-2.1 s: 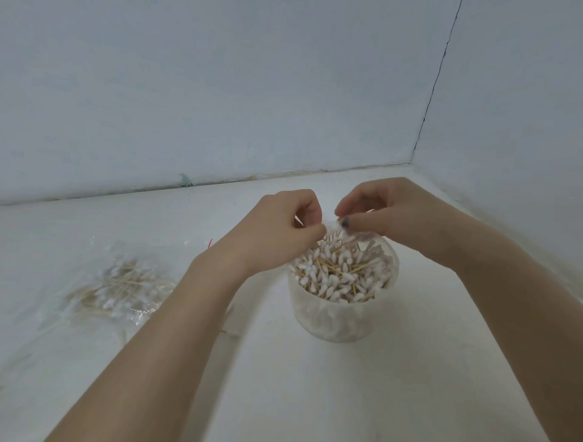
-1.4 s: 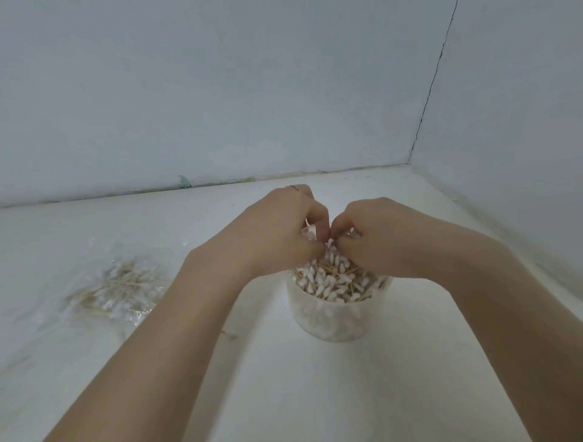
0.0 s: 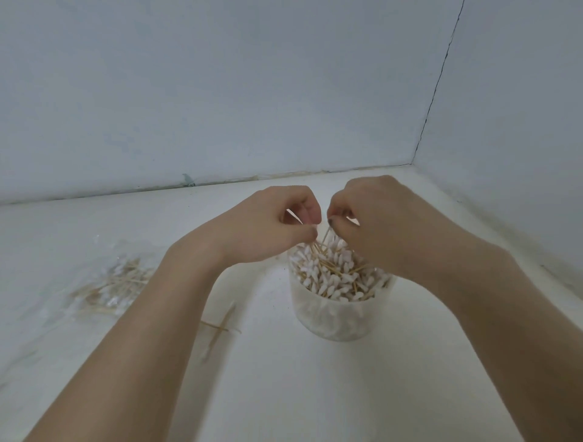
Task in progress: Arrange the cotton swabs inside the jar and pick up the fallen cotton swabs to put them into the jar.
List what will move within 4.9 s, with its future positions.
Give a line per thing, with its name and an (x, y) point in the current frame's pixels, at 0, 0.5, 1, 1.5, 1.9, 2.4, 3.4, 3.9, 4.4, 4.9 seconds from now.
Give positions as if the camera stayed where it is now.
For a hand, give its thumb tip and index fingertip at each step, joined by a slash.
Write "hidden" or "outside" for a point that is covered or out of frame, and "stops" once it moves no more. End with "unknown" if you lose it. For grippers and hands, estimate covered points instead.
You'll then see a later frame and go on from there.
left hand: (317, 233)/(323, 226) (324, 221)/(322, 226) (330, 227)/(320, 232) (325, 228)/(322, 219) (326, 247)/(338, 245) (317, 218)/(326, 231) (329, 222)/(324, 232) (337, 238)/(324, 228) (338, 280)/(332, 222) (335, 276)/(332, 222)
right hand: (335, 208)/(331, 224) (326, 228)/(323, 227) (361, 216)/(347, 213) (378, 236)/(365, 224) (381, 236)/(367, 245) (359, 211)/(338, 223) (351, 228)/(328, 220) (346, 219)/(337, 209) (352, 215)/(337, 215) (352, 215)/(339, 216)

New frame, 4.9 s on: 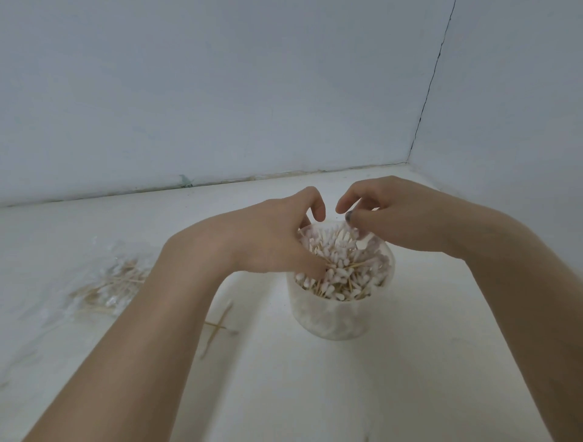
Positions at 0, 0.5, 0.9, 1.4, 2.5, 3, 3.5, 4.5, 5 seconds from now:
clear round jar of cotton swabs: (340, 283) (340, 283) (340, 283) (340, 280) (340, 281) (339, 281) (328, 278) (322, 301) (322, 301)
wooden cotton swab: (218, 325) (218, 325) (218, 325) (218, 325) (218, 325) (218, 325) (218, 325) (201, 354) hidden
wooden cotton swab: (367, 435) (367, 435) (367, 435) (367, 435) (367, 435) (367, 435) (367, 435) outside (304, 367)
left hand: (329, 273)/(327, 220) (331, 237)/(323, 226) (338, 235)/(323, 228) (333, 261)/(325, 233) (322, 239)/(331, 231) (319, 231)/(324, 237) (313, 215)/(312, 238) (203, 319)/(199, 331) (215, 312)/(208, 314)
right hand: (347, 213)/(334, 214) (347, 213)/(334, 213) (346, 214)/(332, 214) (347, 213)/(333, 213) (350, 213)/(335, 213) (335, 205)/(325, 210) (334, 184)/(324, 190) (339, 440)/outside (310, 374)/(289, 376)

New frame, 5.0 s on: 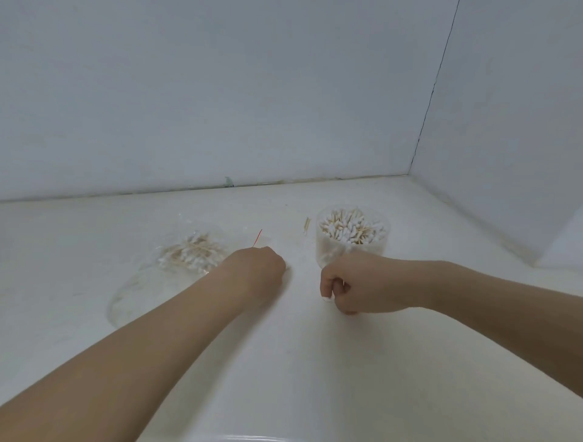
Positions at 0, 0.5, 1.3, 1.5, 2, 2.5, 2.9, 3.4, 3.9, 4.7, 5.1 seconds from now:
clear round jar of cotton swabs: (353, 240) (353, 240) (353, 240) (353, 240) (353, 240) (349, 239) (358, 232) (367, 226) (369, 227) (376, 231) (376, 231)
wooden cotton swab: hidden hidden (343, 208) (340, 222) hidden hidden hidden hidden hidden hidden hidden
wooden cotton swab: hidden hidden (344, 209) (342, 223) hidden hidden hidden hidden hidden hidden hidden
wooden cotton swab: (335, 297) (339, 291) (350, 207) (345, 221) hidden hidden hidden hidden hidden hidden hidden
small bunch of cotton swabs: (307, 225) (307, 225) hidden hidden hidden hidden hidden hidden hidden (374, 188) (371, 205)
left hand: (268, 267)/(261, 270) (295, 250)/(291, 254) (341, 204)/(345, 201) (337, 219)/(340, 219) (335, 215)/(343, 229) (339, 224)/(319, 201) (305, 217)/(299, 199) (333, 229)/(316, 226) (326, 230)/(317, 236) (371, 197)/(365, 203) (354, 195)/(362, 191)
right hand: (341, 295)/(326, 299) (342, 285)/(318, 273) (359, 197)/(355, 189) (354, 214)/(346, 208) (347, 235)/(334, 242) (365, 213)/(350, 195) (380, 198)/(371, 187) (398, 194)/(387, 186) (395, 198)/(385, 190) (385, 164)/(375, 158) (379, 187)/(372, 188)

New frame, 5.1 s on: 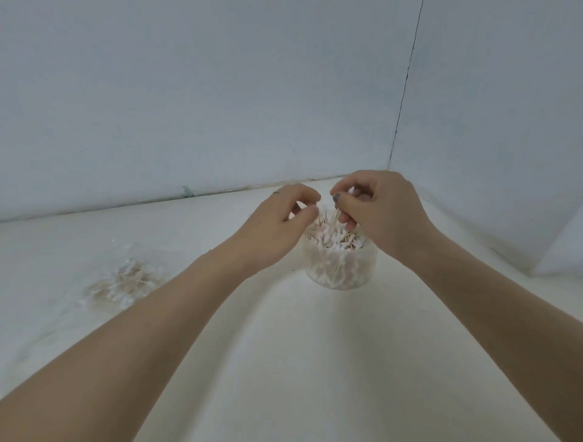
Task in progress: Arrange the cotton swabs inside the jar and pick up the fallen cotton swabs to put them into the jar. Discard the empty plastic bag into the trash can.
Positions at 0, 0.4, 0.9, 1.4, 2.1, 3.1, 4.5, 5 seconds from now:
clear plastic zip bag with red line: (126, 282) (126, 282) (126, 282) (126, 282) (176, 298) (247, 190) (331, 176) (342, 147)
small bunch of cotton swabs: (337, 215) (320, 230) hidden hidden hidden hidden hidden hidden
left hand: (313, 207)/(323, 200) (320, 270)/(311, 210) (331, 278)/(314, 225) (258, 229)/(243, 180) (152, 261)/(129, 280) (202, 160)/(202, 163) (348, 182)/(313, 161) (329, 130)/(338, 136)
right hand: (342, 195)/(333, 198) (325, 216)/(315, 225) (332, 242)/(326, 266) (311, 219)/(295, 208) (207, 264)/(205, 273) (308, 131)/(295, 150) (384, 159)/(355, 173) (387, 151)/(358, 157)

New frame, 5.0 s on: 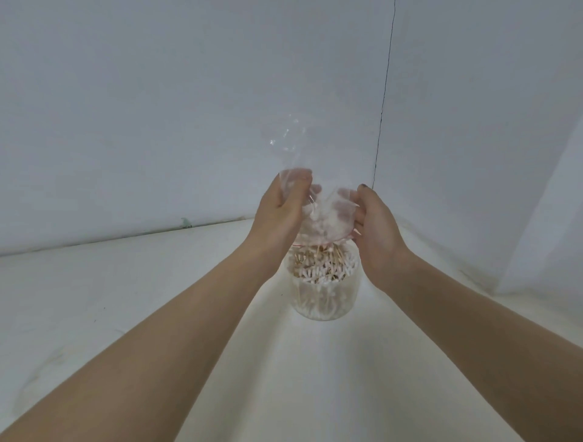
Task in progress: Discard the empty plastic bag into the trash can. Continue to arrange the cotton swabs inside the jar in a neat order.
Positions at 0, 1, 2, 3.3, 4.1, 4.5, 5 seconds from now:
clear round jar of cotton swabs: (324, 280) (324, 280) (324, 280) (311, 285) (286, 296) stops
clear plastic zip bag with red line: (314, 190) (298, 145) (291, 157) (168, 290) stops
left hand: (305, 174)/(315, 178) (276, 136)/(291, 147) (291, 152)/(293, 156) (279, 253)/(245, 232) (318, 317)/(249, 243) (303, 302)/(248, 239) (306, 303)/(248, 239)
right hand: (357, 189)/(333, 194) (351, 188)/(313, 205) (317, 238)/(298, 216) (330, 221)/(321, 229) (308, 293)/(306, 283) (323, 268)/(311, 272) (298, 264)/(296, 283)

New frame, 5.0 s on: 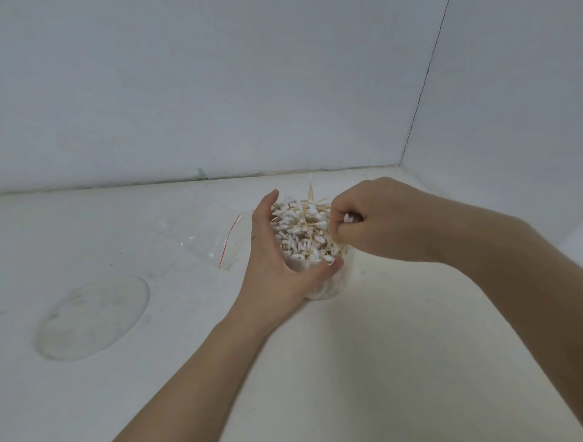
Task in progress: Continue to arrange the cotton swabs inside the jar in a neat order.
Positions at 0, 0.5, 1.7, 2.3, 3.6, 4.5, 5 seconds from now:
left hand: (343, 264)/(280, 189) (329, 253)/(278, 195) (297, 213)/(305, 222) (295, 207)/(304, 212) (307, 247)/(289, 221) (305, 225)/(305, 220) (264, 185)/(271, 185)
right hand: (339, 221)/(334, 241) (341, 239)/(327, 242) (339, 235)/(342, 256) (341, 260)/(329, 239) (333, 249)/(331, 252) (323, 218)/(313, 219) (354, 182)/(340, 183)

